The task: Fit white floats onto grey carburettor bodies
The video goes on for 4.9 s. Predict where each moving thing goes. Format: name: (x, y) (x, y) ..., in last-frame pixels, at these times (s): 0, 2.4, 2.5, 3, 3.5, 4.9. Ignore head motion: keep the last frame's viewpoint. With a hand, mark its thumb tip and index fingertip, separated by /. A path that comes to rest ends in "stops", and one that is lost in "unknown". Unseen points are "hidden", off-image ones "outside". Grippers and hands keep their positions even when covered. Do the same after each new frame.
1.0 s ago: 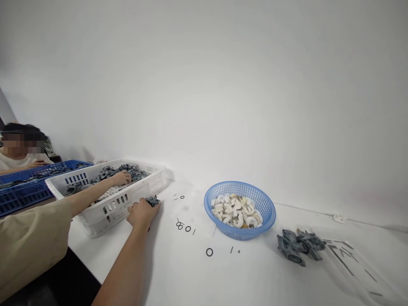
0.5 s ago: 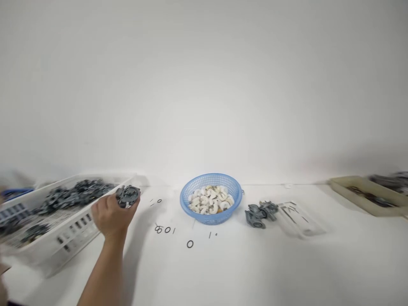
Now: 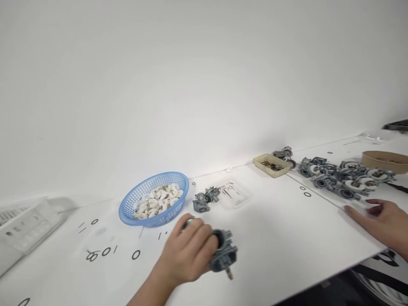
grey carburettor body: (220, 250) (202, 218) (203, 221) (222, 252) (218, 250) (209, 258)
left hand: (209, 243)/(212, 241) (210, 218)/(208, 212) (210, 220)/(208, 213) (222, 245)/(229, 240) (221, 250)/(227, 246) (216, 257)/(211, 268)
right hand: (345, 201)/(366, 202) (361, 199)/(375, 199) (354, 198)/(368, 196) (234, 200)/(227, 190) (225, 195)/(225, 190) unknown

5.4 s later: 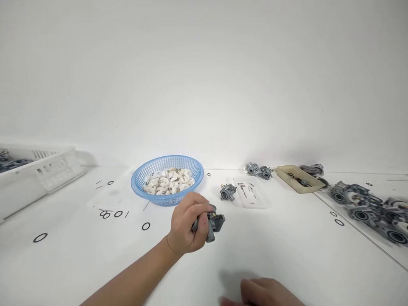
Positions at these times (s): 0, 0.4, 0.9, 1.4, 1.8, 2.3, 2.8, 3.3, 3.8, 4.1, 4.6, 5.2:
grey carburettor body: (209, 223) (221, 221) (230, 228) (224, 234) (224, 245) (230, 238) (226, 227) (223, 231) (227, 226) (227, 233) (222, 235) (224, 224)
small metal pin: hidden hidden (239, 217) (234, 228) (235, 228) (237, 220) (238, 221) (238, 221) (238, 222) (238, 223) (234, 235) (234, 222)
left hand: (203, 212)/(215, 210) (213, 200)/(219, 211) (224, 220)/(227, 221) (215, 225)/(234, 222) (227, 247)/(230, 242) (230, 247)/(240, 226) (225, 231)/(227, 218) (219, 234)/(220, 230) (224, 213)/(219, 224) (226, 211)/(219, 226) (220, 208)/(216, 229) (224, 234)/(220, 212)

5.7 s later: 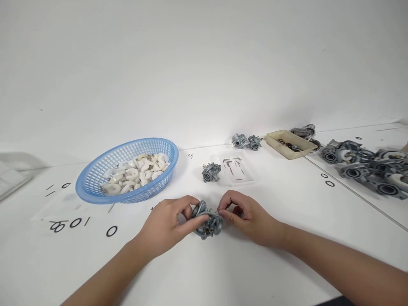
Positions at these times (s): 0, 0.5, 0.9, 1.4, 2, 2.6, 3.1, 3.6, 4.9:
grey carburettor body: (207, 220) (202, 217) (206, 228) (211, 229) (202, 222) (212, 217) (220, 222) (212, 222) (215, 223)
small metal pin: (217, 212) (218, 211) (220, 208) (216, 221) (218, 213) (220, 208) (223, 206) (222, 206) (220, 210)
left hand: (207, 215)/(200, 209) (199, 202)/(189, 221) (210, 212)/(207, 209) (208, 216)/(213, 218) (196, 213)/(198, 202) (213, 220)/(209, 217) (220, 239)/(212, 216) (207, 239)/(215, 216) (210, 241)/(216, 212)
right hand: (220, 211)/(222, 215) (220, 211)/(224, 215) (223, 209)/(225, 212) (220, 226)/(221, 225) (220, 215)/(228, 220) (221, 210)/(229, 216) (224, 206)/(231, 211) (225, 208)/(227, 212) (220, 212)/(223, 214)

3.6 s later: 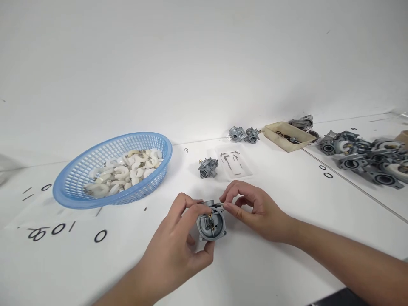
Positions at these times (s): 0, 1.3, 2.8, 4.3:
grey carburettor body: (211, 223) (214, 224) (213, 244) (213, 244)
left hand: (205, 240)/(213, 216) (209, 242)/(214, 211) (141, 176)/(140, 170) (197, 226)/(194, 239)
right hand: (224, 207)/(227, 210) (219, 212)/(222, 213) (220, 227)/(220, 230) (216, 230)/(217, 229)

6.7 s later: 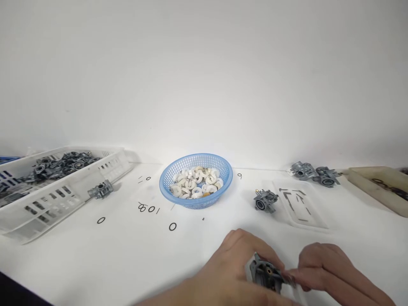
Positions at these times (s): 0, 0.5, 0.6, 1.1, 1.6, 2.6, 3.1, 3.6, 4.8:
grey carburettor body: (265, 275) (275, 272) (276, 271) (282, 267) (279, 274) (274, 282) stops
white horseshoe-shaped float: hidden (290, 295) (288, 286) (291, 302) (280, 294) (267, 280) (271, 281) (272, 283) (276, 286)
left hand: outside/(299, 300) (279, 292)/(278, 266) (278, 291)/(273, 266) outside/(293, 287) outside/(280, 272) (269, 293)/(264, 267) (272, 298)/(271, 265) (271, 297)/(273, 272) (271, 298)/(279, 275)

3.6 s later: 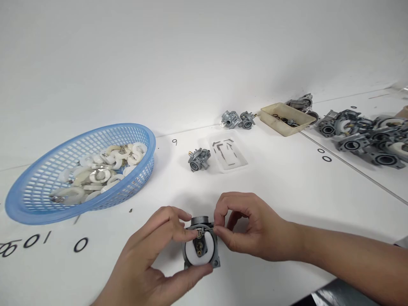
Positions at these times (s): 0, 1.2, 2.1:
left hand: (201, 258)/(198, 239) (201, 259)/(202, 241) (202, 260)/(205, 233)

